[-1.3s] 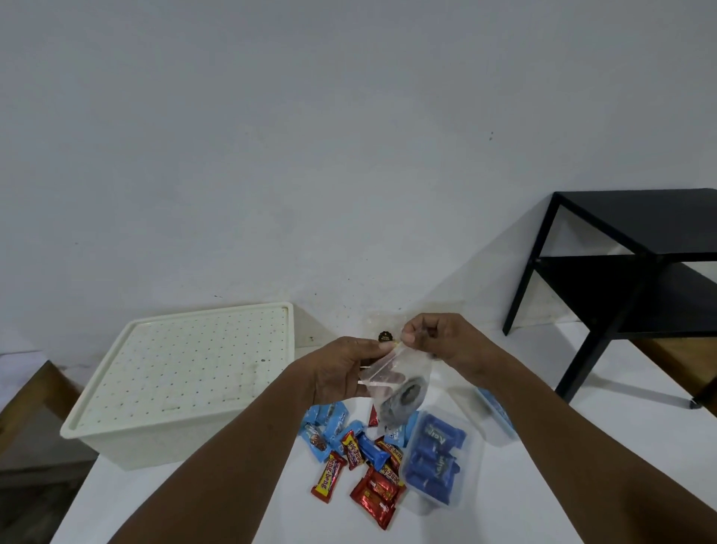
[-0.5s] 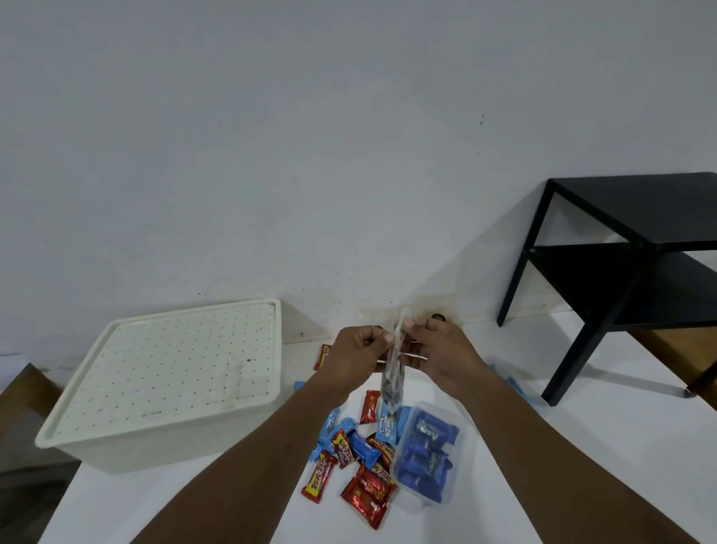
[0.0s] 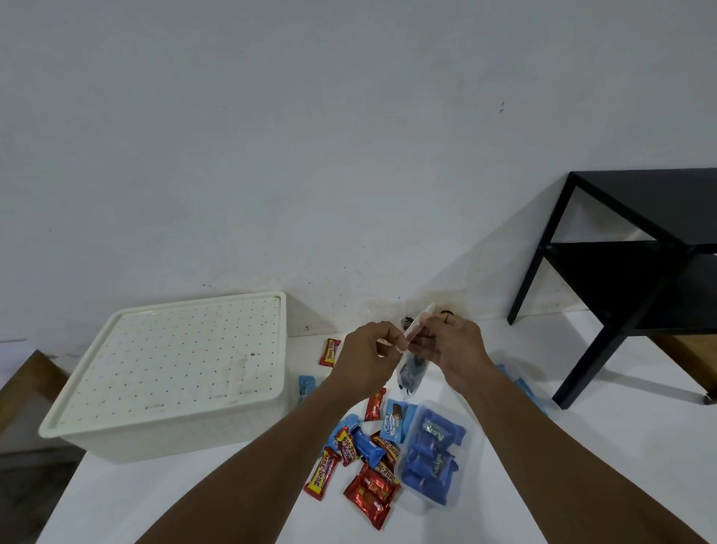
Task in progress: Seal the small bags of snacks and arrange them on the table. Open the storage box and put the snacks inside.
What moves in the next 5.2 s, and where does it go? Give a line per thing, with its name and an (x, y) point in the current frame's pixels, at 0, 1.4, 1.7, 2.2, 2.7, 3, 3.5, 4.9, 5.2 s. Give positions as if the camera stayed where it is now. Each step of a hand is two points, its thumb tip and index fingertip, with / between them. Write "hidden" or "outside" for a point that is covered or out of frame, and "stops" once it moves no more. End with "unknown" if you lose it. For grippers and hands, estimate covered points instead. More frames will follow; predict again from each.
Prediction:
clear bag of dark snacks: (413, 359) (437, 342) stops
white perforated box lid: (176, 360) (176, 360) (176, 360) (176, 360) (176, 360) (176, 360) (189, 355) outside outside
left hand: (392, 350)/(403, 348) (419, 322)/(420, 311) (410, 355)/(406, 346) (290, 364)/(291, 354) (153, 393)/(143, 385) (132, 386)/(118, 370) (129, 385)/(104, 359) outside outside
right hand: (424, 321)/(419, 325) (457, 313)/(452, 310) (445, 343)/(440, 343) (344, 347)/(339, 348) (245, 361)/(254, 347) (234, 368)/(254, 342) (229, 358)/(253, 338) outside outside

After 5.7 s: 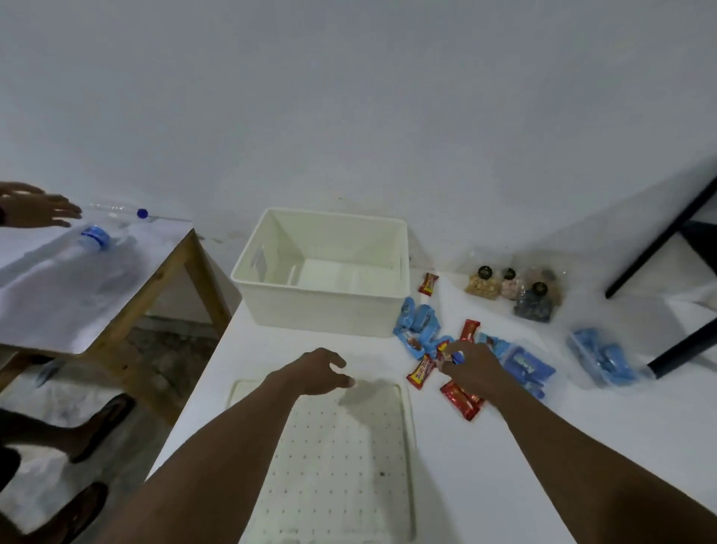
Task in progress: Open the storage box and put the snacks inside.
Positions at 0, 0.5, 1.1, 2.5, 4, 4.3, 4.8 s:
clear bag of dark snacks: (536, 301) (536, 301) (537, 303) (368, 254) (378, 260) stops
clear bag of yellow snacks: (483, 283) (483, 283) (486, 281) (334, 257) (343, 267) stops
clear bag of pink snacks: (510, 284) (510, 284) (510, 284) (510, 284) (510, 284) (512, 282) (500, 269)
clear bag of orange snacks: (550, 282) (550, 282) (550, 282) (550, 282) (550, 282) (545, 284) (541, 269)
left hand: (357, 385)/(343, 368) (483, 317)/(482, 303) (494, 287)/(490, 277) (330, 260)/(338, 245) (518, 279)/(512, 269) (518, 282)/(513, 276) (500, 271)/(506, 256)
right hand: (444, 366)/(444, 357) (562, 314)/(564, 310) (542, 302)/(541, 294) (375, 253)/(369, 247) (561, 281)/(559, 273) (550, 287)/(548, 279) (547, 264)/(545, 260)

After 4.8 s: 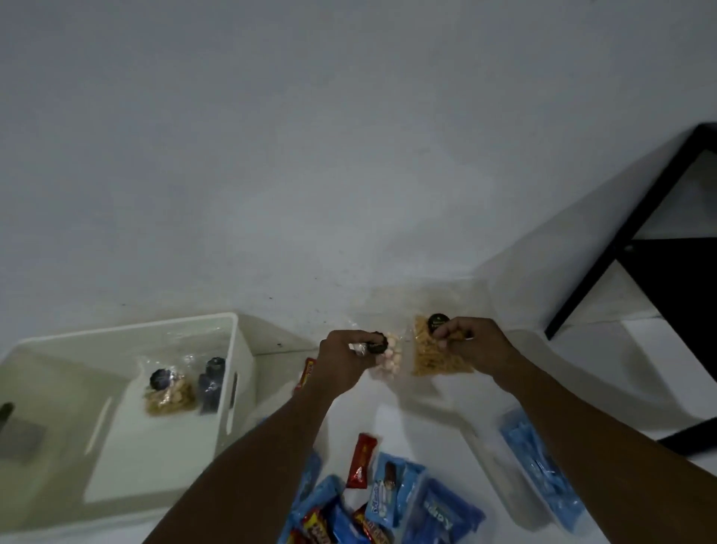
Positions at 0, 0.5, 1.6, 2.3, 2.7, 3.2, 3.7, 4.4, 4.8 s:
clear bag of pink snacks: (385, 352) (149, 386) (148, 414) stops
clear bag of orange snacks: (438, 345) (211, 353) (188, 413) (194, 411) stops
clear tub of dark blue packets: (444, 516) (444, 516) (444, 516) (444, 516) (450, 484) (532, 443) (465, 457) (201, 351) (20, 426)
clear tub of light blue packets: (542, 469) (542, 469) (542, 469) (542, 469) (542, 469) (542, 469) (478, 518) (207, 422) (21, 491)
left hand: (380, 364)/(382, 342) (125, 397)/(117, 372) (112, 421)/(123, 401) (370, 511)/(373, 504) (436, 531)/(437, 513) (554, 497)/(542, 465) (474, 523)/(448, 456) (157, 426)/(137, 346) outside
right hand: (441, 346)/(437, 338) (192, 363)/(184, 354) (158, 408)/(164, 401) (458, 524)/(458, 521) (498, 515)/(496, 503) (593, 471)/(591, 454) (507, 501)/(511, 479) (196, 383)/(213, 353) outside

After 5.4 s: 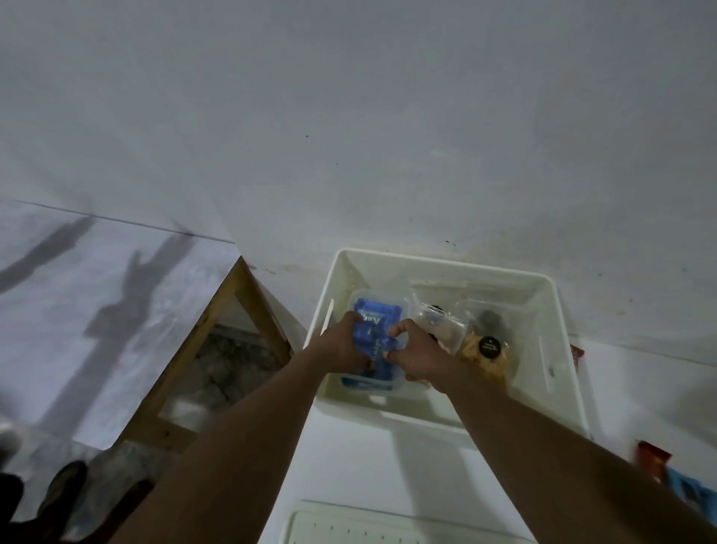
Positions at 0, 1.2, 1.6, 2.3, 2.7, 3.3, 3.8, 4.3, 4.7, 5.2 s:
bunch of light blue and red-yellow candies: (582, 491) (582, 491) (614, 504) (675, 393) (463, 358) (436, 394) stops
bunch of blue and red candies: (681, 532) (681, 532) (693, 525) outside (517, 362) (492, 405) stops
two light blue candies and a red-yellow candy: (573, 426) (573, 426) (573, 426) (573, 426) (573, 426) (573, 426) (573, 426) (573, 426) (571, 406) (568, 400)
bunch of red wrapped candies: outside outside outside outside outside outside outside outside (682, 517) (652, 475)
left hand: (374, 365)/(363, 320) outside/(628, 492) outside/(631, 513) (690, 444)/(694, 407) (483, 381)/(480, 355) (470, 387)/(473, 365) (675, 465)/(664, 450) (606, 456)/(574, 410) (595, 436)/(567, 388) (581, 423)/(569, 398)
right hand: (385, 354)/(391, 338) outside/(657, 524) outside/(700, 531) outside (538, 399)/(522, 380) (504, 397)/(496, 379) (702, 512)/(701, 479) outside/(676, 493) (644, 539)/(638, 450) (634, 478)/(624, 439)

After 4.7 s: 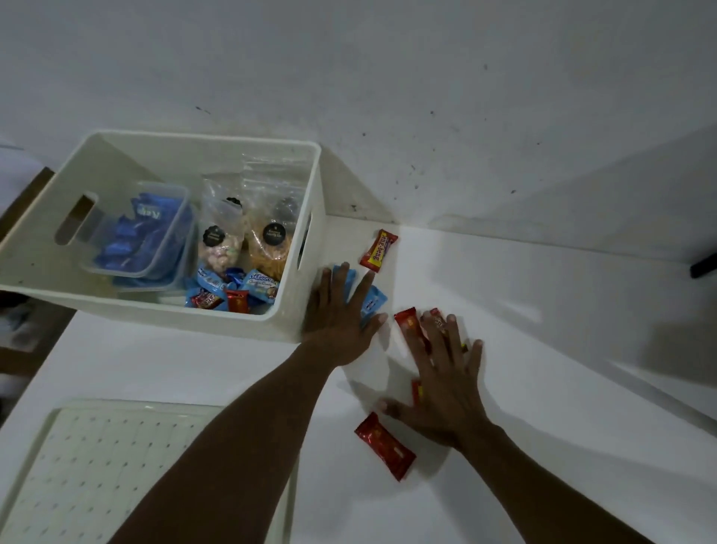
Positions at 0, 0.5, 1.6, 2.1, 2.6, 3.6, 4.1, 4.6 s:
two light blue candies and a red-yellow candy: (362, 289) (369, 285) (362, 345) (353, 374) (337, 389) (173, 231) (188, 280) hidden
bunch of red wrapped candies: (410, 376) (415, 339) (437, 372) (428, 377) (420, 405) (180, 232) (174, 275) (174, 275)
left hand: (382, 316)/(365, 273) (378, 307)/(376, 285) (370, 365)/(368, 348) (354, 401)/(365, 384) (332, 411)/(349, 389) (183, 255)/(189, 230) (184, 258)/(202, 241) (99, 309)/(116, 295)
right hand: (375, 399)/(408, 323) (402, 349)/(409, 316) (434, 378)/(428, 357) (429, 379)/(419, 357) (427, 403)/(409, 382) (207, 252)/(200, 241) (222, 251)/(220, 237) (151, 320)/(130, 320)

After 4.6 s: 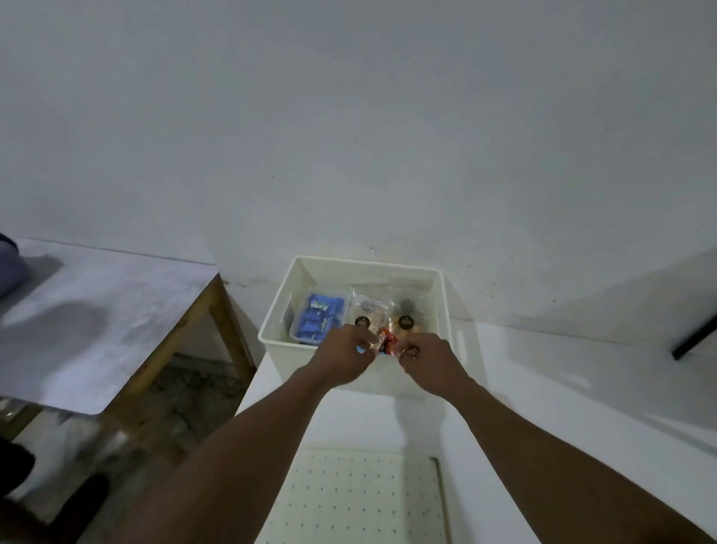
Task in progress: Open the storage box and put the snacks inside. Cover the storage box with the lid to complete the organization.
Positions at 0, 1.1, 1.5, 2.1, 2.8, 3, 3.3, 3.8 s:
white perforated box lid: (358, 502) (358, 502) (369, 470) (367, 362) (363, 308) stops
left hand: (374, 351)/(376, 346) outside outside/(257, 515) (311, 402)/(266, 366) (321, 314)/(294, 293) (325, 319)/(307, 290) (340, 324)/(325, 293) (386, 386)/(374, 346)
right hand: (405, 357)/(394, 357) outside (461, 543)/(475, 512) (443, 397)/(454, 378) (423, 325)/(431, 312) (412, 323)/(415, 305) (402, 321)/(411, 306) (420, 376)/(417, 357)

